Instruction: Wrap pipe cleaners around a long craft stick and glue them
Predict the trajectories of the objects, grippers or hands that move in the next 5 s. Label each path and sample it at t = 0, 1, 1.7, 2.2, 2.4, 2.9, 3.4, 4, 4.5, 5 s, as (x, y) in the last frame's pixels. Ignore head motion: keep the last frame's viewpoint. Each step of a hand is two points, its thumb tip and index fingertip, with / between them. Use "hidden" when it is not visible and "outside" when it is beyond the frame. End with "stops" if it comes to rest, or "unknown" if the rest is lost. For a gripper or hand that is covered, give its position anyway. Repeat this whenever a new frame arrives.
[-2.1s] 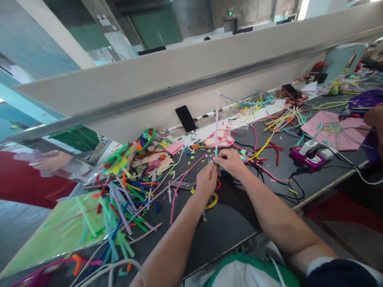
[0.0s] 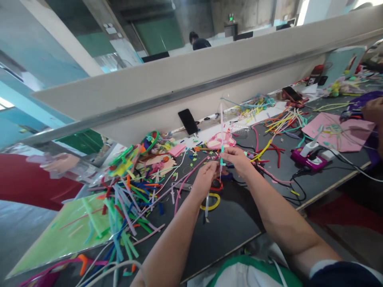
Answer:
long stick wrapped in pale pink and teal pipe cleaners: (222, 139) (225, 131) (223, 137) (210, 144) (209, 145) (207, 146) (207, 148) (207, 145) (211, 144) (209, 146)
left hand: (217, 162)/(223, 165) (223, 162)/(222, 166) (212, 154)/(213, 154) (192, 147)/(197, 148) (192, 147)/(196, 149) (188, 146)/(193, 149) (183, 146)/(190, 149) (184, 146)/(190, 147) (192, 148)/(195, 149) (193, 148)/(195, 150)
right hand: (220, 155)/(225, 159) (221, 151)/(219, 154) (221, 150)/(218, 154) (212, 159)/(210, 164) stops

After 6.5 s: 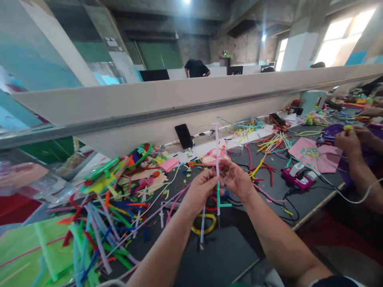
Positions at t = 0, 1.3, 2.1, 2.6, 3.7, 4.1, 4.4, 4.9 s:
long stick wrapped in pale pink and teal pipe cleaners: (217, 167) (195, 156) (179, 149) (188, 149) (222, 144) (224, 147) (227, 143) (233, 150)
left hand: (219, 177)/(218, 179) (206, 170)/(206, 169) (212, 174)/(212, 176) (216, 180)/(216, 180) (216, 177)/(215, 178) (214, 177)/(213, 179) (218, 178)/(219, 180) (223, 179)/(221, 184)
right hand: (235, 169)/(223, 162) (221, 173)/(214, 172) (215, 177)/(214, 177) (219, 184)/(218, 189) (219, 174)/(219, 175) (217, 174)/(220, 177) (219, 172)/(224, 176) (222, 175)/(222, 175)

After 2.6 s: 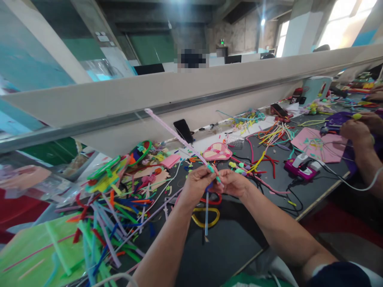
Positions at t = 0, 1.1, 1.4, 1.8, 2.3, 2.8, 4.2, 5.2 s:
long stick wrapped in pale pink and teal pipe cleaners: (186, 144) (222, 138) (224, 141) (227, 136) (233, 143) (233, 148) (230, 142) (230, 149)
left hand: (218, 174)/(217, 175) (217, 172)/(216, 173) (216, 171)/(215, 173) (219, 172)/(220, 175) (224, 174)/(223, 178) (226, 178)/(226, 181) (228, 176)/(229, 182) (229, 179)/(229, 184)
right hand: (221, 179)/(219, 183) (220, 168)/(220, 169) (218, 168)/(222, 172) (220, 166)/(225, 170) (223, 169)/(223, 169) (227, 168)/(225, 171) (225, 167)/(229, 172) (229, 168)/(225, 171)

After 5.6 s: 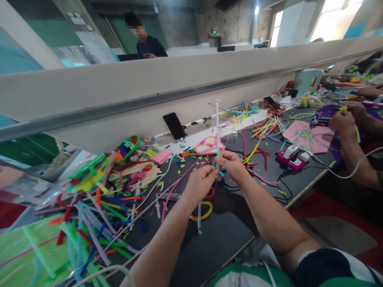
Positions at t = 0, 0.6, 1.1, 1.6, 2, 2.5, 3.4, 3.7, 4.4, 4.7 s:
long stick wrapped in pale pink and teal pipe cleaners: (218, 138) (220, 138) (221, 139) (217, 132) (222, 137) (220, 137) (223, 144) (220, 148) (222, 143) (220, 140)

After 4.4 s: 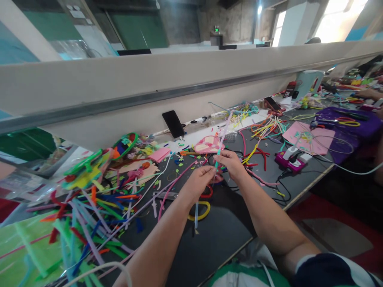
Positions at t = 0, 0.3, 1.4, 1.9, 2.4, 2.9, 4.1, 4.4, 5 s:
long stick wrapped in pale pink and teal pipe cleaners: (221, 143) (220, 139) (219, 138) (218, 131) (219, 141) (219, 138) (195, 139) (206, 142) (210, 146)
left hand: (218, 170)/(220, 174) (219, 172)/(219, 179) (220, 171)/(222, 179) (221, 170)/(222, 178) (220, 172)/(221, 177) (216, 172)/(216, 177) (201, 160)/(201, 159) (209, 163)/(209, 162) (213, 165)/(212, 164)
right hand: (214, 156)/(218, 163) (213, 158)/(219, 164) (215, 157)/(220, 163) (219, 155)/(216, 160) (217, 156)/(221, 162) (214, 155)/(220, 163) (212, 158)/(210, 159) (224, 149)/(220, 148) (225, 148)/(221, 146)

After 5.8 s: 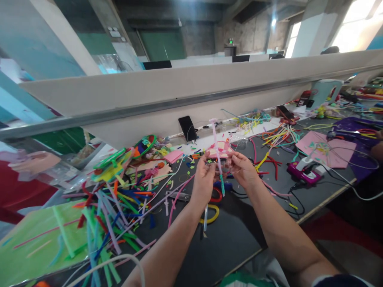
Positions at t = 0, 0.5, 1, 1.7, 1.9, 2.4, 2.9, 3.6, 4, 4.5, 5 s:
long stick wrapped in pale pink and teal pipe cleaners: (218, 157) (218, 157) (221, 156) (222, 156) (223, 156) (220, 151) (220, 149) (219, 150) (230, 148) (235, 148) (234, 150)
left hand: (218, 163)/(211, 153) (210, 161)/(212, 159) (212, 161)/(215, 156) (212, 162)/(214, 160) (220, 165)/(215, 156) (224, 167)/(209, 154) (221, 166)/(209, 153) (216, 166)/(209, 152) (221, 171)/(220, 157) (224, 176)/(230, 162) (224, 178)/(231, 163)
right hand: (233, 157)/(230, 155) (232, 157)/(230, 155) (234, 156)/(233, 154) (236, 155)/(236, 153) (236, 154)/(237, 152) (233, 156)/(232, 154) (234, 158)/(230, 151) (233, 156)/(230, 158) (229, 159)/(227, 151) (230, 164)/(225, 149) (236, 167)/(224, 150)

